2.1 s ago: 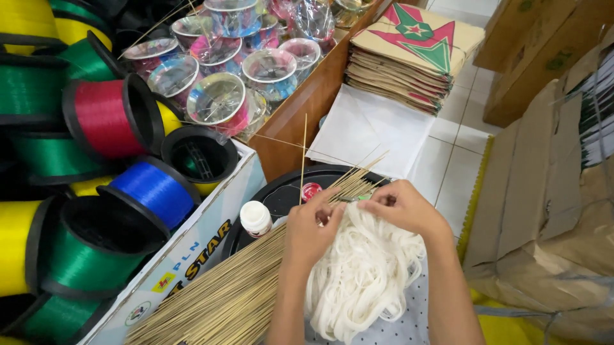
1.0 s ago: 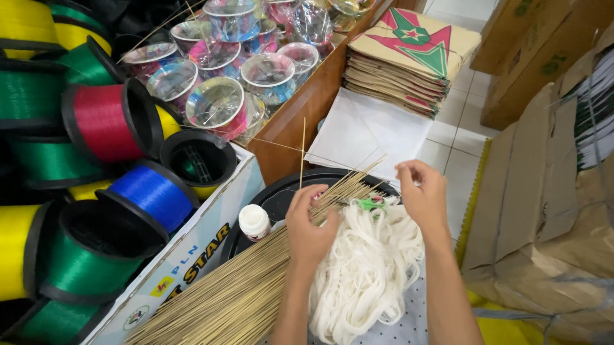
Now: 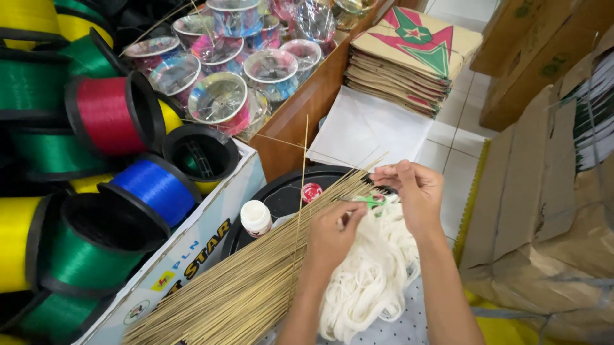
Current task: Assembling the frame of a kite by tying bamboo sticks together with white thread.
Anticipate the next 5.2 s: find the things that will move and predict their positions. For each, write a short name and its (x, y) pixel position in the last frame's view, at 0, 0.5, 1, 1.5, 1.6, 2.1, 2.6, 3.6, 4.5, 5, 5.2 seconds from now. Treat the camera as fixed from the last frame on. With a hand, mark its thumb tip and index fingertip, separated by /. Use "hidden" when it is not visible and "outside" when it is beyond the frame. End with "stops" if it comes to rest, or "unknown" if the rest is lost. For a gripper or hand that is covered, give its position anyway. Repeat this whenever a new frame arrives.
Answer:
strand of white thread: (370, 192) (358, 186) (353, 180) (356, 186) (359, 185) (355, 220) (356, 183) (351, 198) (374, 189) (336, 227) (338, 214)
left hand: (369, 209)/(368, 206) (321, 191)/(319, 183) (332, 200)/(320, 181) (367, 212)/(352, 182) (377, 220)/(362, 186) (353, 221)/(354, 198) (330, 193)/(322, 177) (344, 221)/(337, 188) (330, 227)/(320, 203) (337, 219)/(323, 197) (340, 223)/(329, 196)
right hand: (404, 159)/(386, 175) (398, 188)/(393, 185) (388, 178)/(383, 176) (362, 187)/(361, 181) (365, 187)/(355, 176) (361, 229)/(362, 220) (386, 172)/(384, 170) (374, 194)/(363, 194) (435, 153)/(428, 152) (382, 178)/(386, 167) (340, 203)/(323, 186)

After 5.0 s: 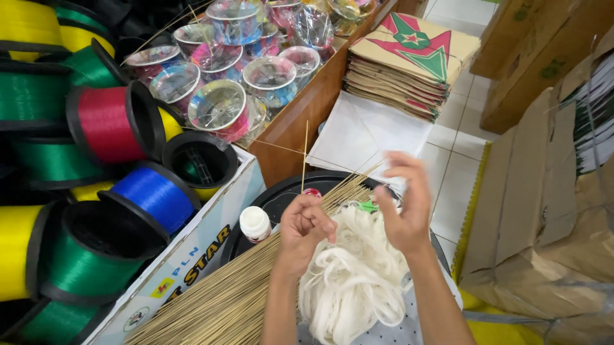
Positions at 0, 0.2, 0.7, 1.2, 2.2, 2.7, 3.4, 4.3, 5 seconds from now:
strand of white thread: (334, 233) (335, 220) (376, 210) (339, 243) (338, 210) (375, 194) (323, 213) (359, 184) (307, 196)
left hand: (335, 225)/(320, 203) (338, 229)/(327, 202) (350, 255)/(349, 215) (344, 241)/(340, 203) (336, 225)/(328, 195) (337, 226)/(328, 196) (331, 217)/(319, 189) (303, 207)/(288, 184) (215, 202)/(206, 199)
right hand: (377, 184)/(382, 173) (336, 209)/(319, 193) (408, 167)/(407, 177) (394, 166)/(398, 151) (345, 201)/(350, 202) (423, 160)/(417, 172) (332, 209)/(313, 200) (424, 168)/(418, 164) (389, 197)/(385, 196)

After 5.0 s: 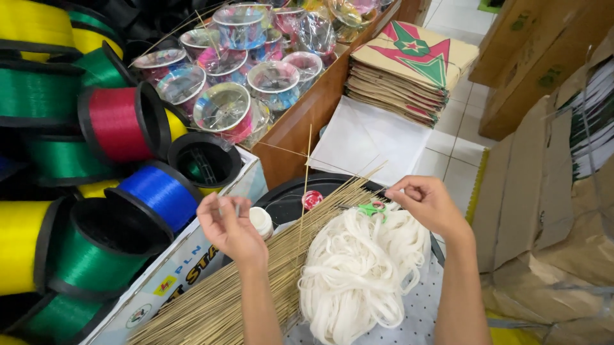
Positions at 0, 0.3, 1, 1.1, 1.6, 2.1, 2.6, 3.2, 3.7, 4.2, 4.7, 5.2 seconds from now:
strand of white thread: (312, 196) (315, 170) (321, 152) (306, 146) (323, 148) (319, 145) (336, 148) (339, 149) (314, 144) (341, 147) (351, 162) (347, 158)
left hand: (221, 201)/(213, 197) (261, 167)/(259, 161) (302, 153)/(298, 134) (270, 145)/(261, 132) (323, 149)/(306, 120) (274, 145)/(282, 148) (318, 142)/(324, 146) (351, 157)/(347, 148) (284, 143)/(278, 132) (343, 147)/(345, 136) (353, 159)/(347, 157) (344, 157)/(340, 158)
right hand: (391, 198)/(387, 197) (365, 181)/(359, 174) (345, 158)/(340, 155) (347, 154)/(342, 148) (336, 151)/(331, 146) (364, 149)/(361, 145) (353, 156)/(349, 152) (344, 153)/(338, 151) (356, 149)/(352, 146) (342, 150)/(335, 148) (354, 161)/(350, 166) (356, 156)/(354, 160)

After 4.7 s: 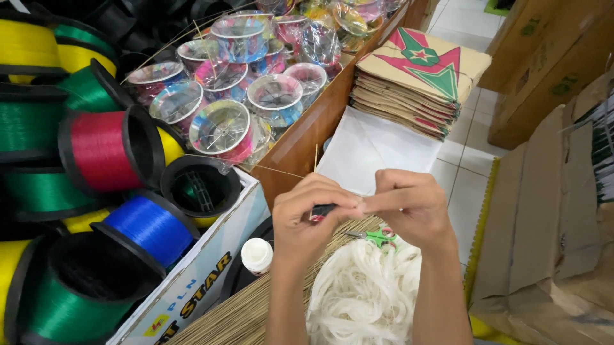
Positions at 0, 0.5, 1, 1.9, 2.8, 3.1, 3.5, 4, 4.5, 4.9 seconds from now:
strand of white thread: (362, 207) (358, 204) (344, 200) (347, 192) (351, 193) (360, 196) (320, 180) (364, 192) (335, 195) (316, 199)
left hand: (366, 208)/(358, 205) (355, 207)/(350, 206) (339, 200)/(333, 195) (348, 196)/(341, 190) (351, 197)/(345, 190) (355, 202)/(350, 195) (274, 177)/(264, 170) (347, 199)/(336, 165) (310, 190)/(316, 194) (266, 188)/(273, 191)
right hand: (365, 202)/(360, 209) (367, 198)/(365, 203) (349, 206)/(352, 195) (351, 188)/(347, 193) (352, 191)/(352, 194) (364, 183)/(364, 186) (375, 186)/(373, 186) (374, 186)/(374, 200) (362, 199)/(357, 200) (365, 209)/(361, 212)

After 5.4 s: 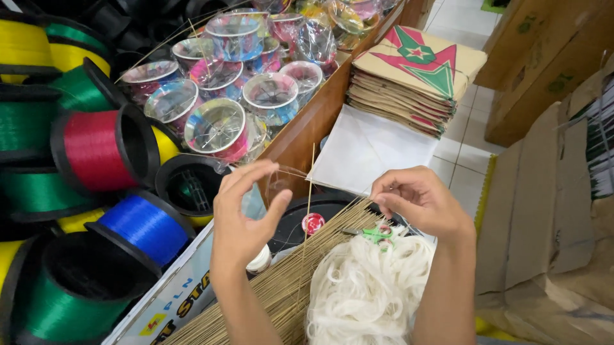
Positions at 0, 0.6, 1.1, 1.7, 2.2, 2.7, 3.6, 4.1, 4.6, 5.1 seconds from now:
strand of white thread: (321, 185) (354, 203) (359, 202) (341, 195) (348, 193) (339, 204) (367, 214) (355, 208) (357, 202) (349, 198)
left hand: (287, 190)/(279, 166) (314, 182)/(304, 153) (357, 200)/(354, 182) (325, 174)/(324, 213) (343, 169)/(346, 197) (317, 172)/(315, 187) (365, 214)/(348, 185) (345, 206)/(356, 208) (350, 188)/(363, 199) (341, 181)/(352, 193)
right hand: (376, 197)/(372, 204) (367, 206)/(368, 219) (360, 205)/(357, 212) (359, 205)/(356, 211) (355, 205)/(349, 211) (362, 222)/(359, 230) (371, 221)/(372, 233) (369, 213)/(362, 222) (360, 212)/(358, 228) (350, 205)/(346, 223)

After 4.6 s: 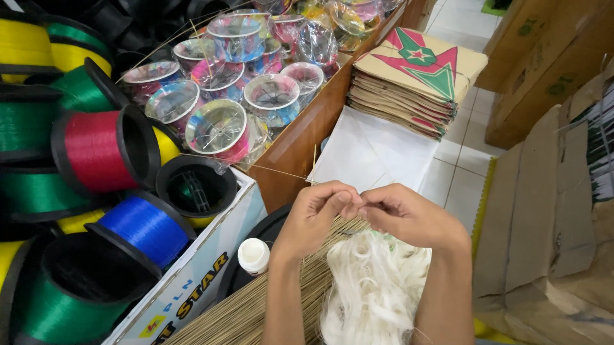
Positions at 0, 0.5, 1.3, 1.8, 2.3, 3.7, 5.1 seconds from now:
strand of white thread: (358, 205) (350, 201) (347, 193) (344, 189) (349, 183) (413, 203) (337, 189)
left hand: (351, 190)/(364, 202) (343, 183)/(353, 195) (323, 174)/(339, 182) (327, 175)/(344, 189) (328, 180)/(342, 196) (327, 180)/(332, 189) (315, 188)/(317, 177)
right hand: (362, 215)/(359, 231) (352, 207)/(348, 226) (367, 205)/(378, 216) (360, 194)/(352, 187) (369, 182)/(365, 181) (600, 238)/(611, 234) (367, 191)/(362, 192)

